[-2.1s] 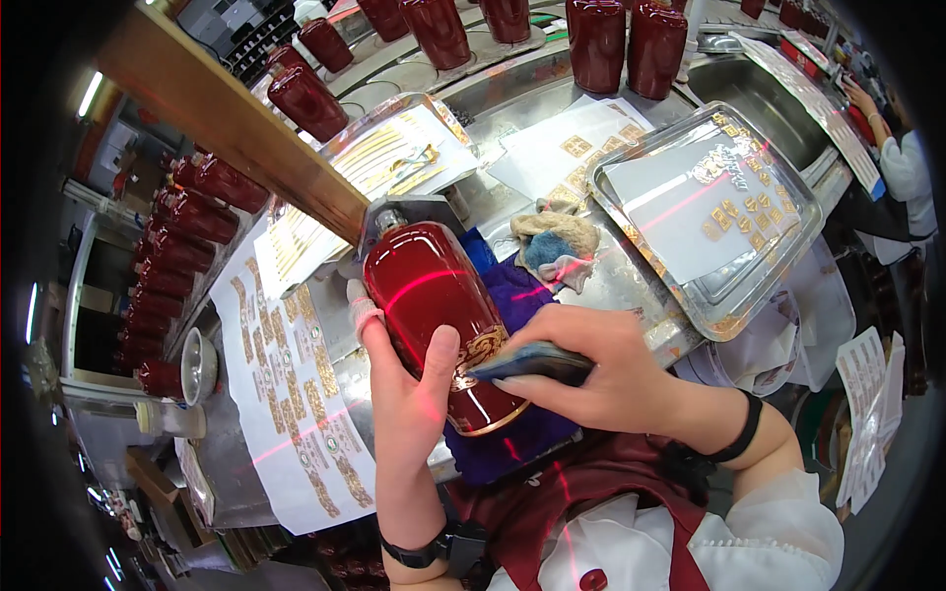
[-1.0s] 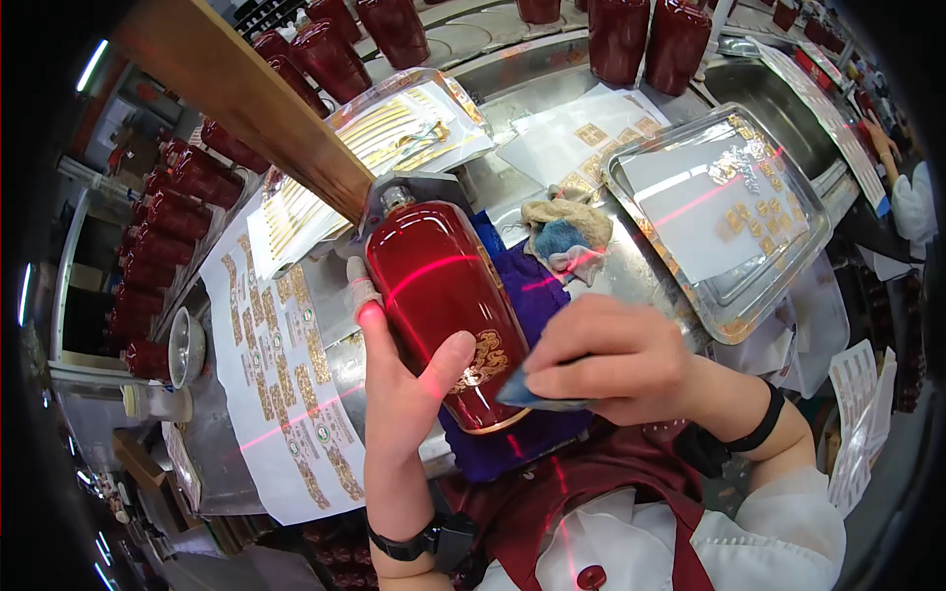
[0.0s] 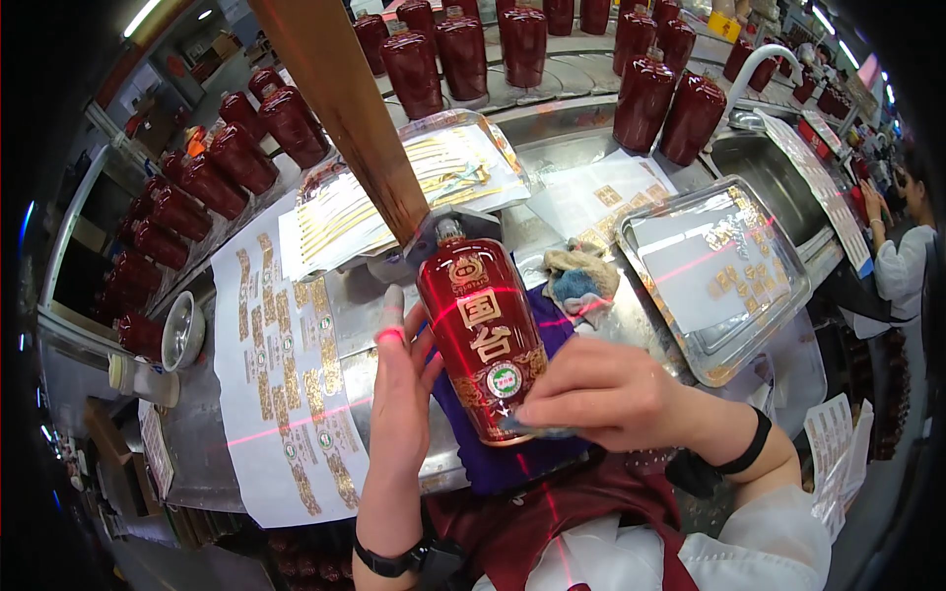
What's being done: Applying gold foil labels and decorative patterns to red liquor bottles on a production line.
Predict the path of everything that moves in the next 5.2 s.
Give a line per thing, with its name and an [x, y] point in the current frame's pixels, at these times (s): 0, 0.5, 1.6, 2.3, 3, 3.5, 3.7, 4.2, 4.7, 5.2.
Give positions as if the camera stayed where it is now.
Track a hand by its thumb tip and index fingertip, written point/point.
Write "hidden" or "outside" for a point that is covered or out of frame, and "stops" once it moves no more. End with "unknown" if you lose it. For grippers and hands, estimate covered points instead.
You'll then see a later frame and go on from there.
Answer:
blue scraper: [544, 428] [518, 263] [497, 275] [531, 339] [505, 415] [546, 503] [540, 427] [551, 367] [564, 446] [562, 404]
left hand: [377, 329]/[403, 291] [481, 303]/[438, 245] [491, 327]/[418, 250] [409, 296]/[431, 251] [384, 352]/[412, 296] [536, 426]/[438, 335] [534, 433]/[436, 334] [525, 441]/[426, 339] [488, 426]/[400, 323] [537, 432]/[423, 325]
right hand: [549, 416]/[523, 414] [509, 290]/[500, 252] [490, 296]/[473, 272] [527, 354]/[498, 328] [520, 436]/[493, 422] [560, 486]/[541, 494] [560, 444]/[548, 431] [538, 377]/[530, 350] [576, 437]/[570, 440] [554, 413]/[545, 387]

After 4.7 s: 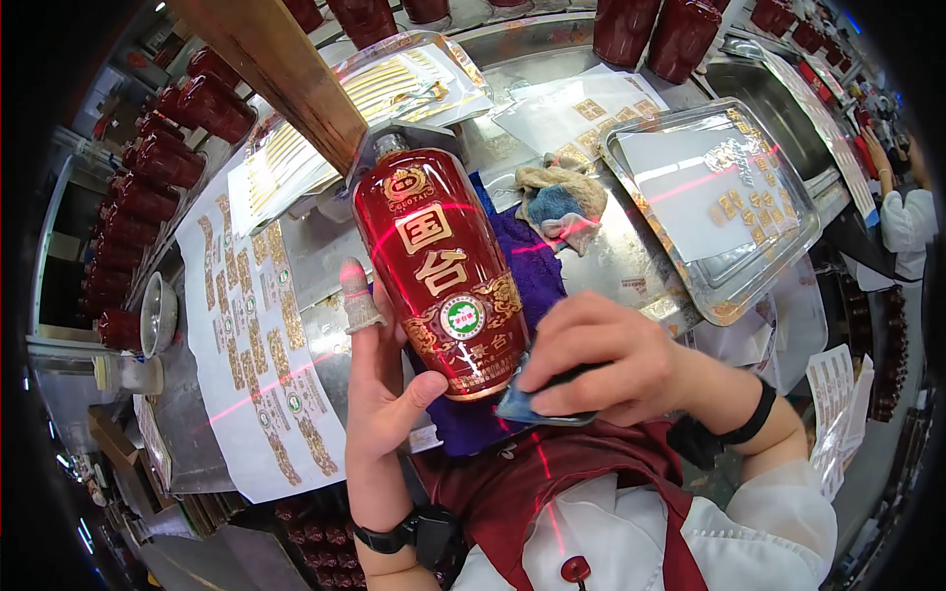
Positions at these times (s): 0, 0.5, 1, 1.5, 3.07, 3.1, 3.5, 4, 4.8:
blue scraper: [544, 402] [538, 350] [464, 212] [504, 383] [584, 368] [563, 376] [547, 360] [631, 322] [621, 335]
left hand: [449, 380]/[349, 265] [515, 382]/[373, 264] [515, 385]/[369, 265] [509, 398]/[373, 271] [512, 360]/[369, 273] [514, 360]/[370, 273] [511, 362]/[376, 266] [521, 376]/[349, 282] [510, 378]/[329, 352]
right hand: [559, 389]/[550, 395] [530, 361]/[513, 330] [448, 226]/[426, 188] [526, 378]/[493, 383] [566, 394]/[566, 367] [560, 394]/[562, 367] [545, 372]/[549, 346] [613, 313]/[623, 297] [596, 336]/[598, 320]

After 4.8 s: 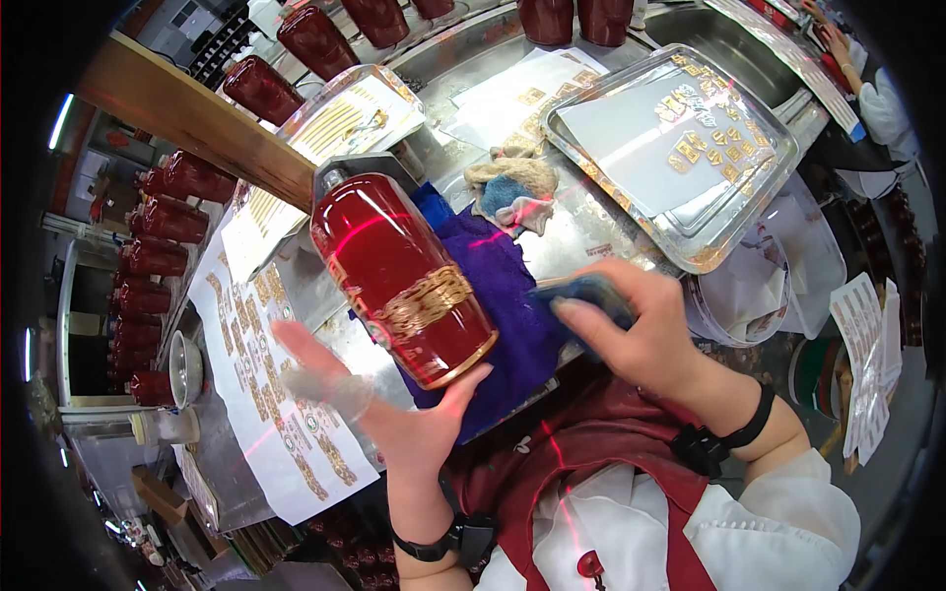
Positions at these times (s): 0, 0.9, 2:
blue scraper: [585, 303] [522, 349] [559, 415]
left hand: [485, 365]/[297, 356] [490, 345]/[311, 340] [290, 188]/[321, 181]
right hand: [559, 309]/[561, 293] [519, 371]/[515, 348] [560, 422]/[541, 410]

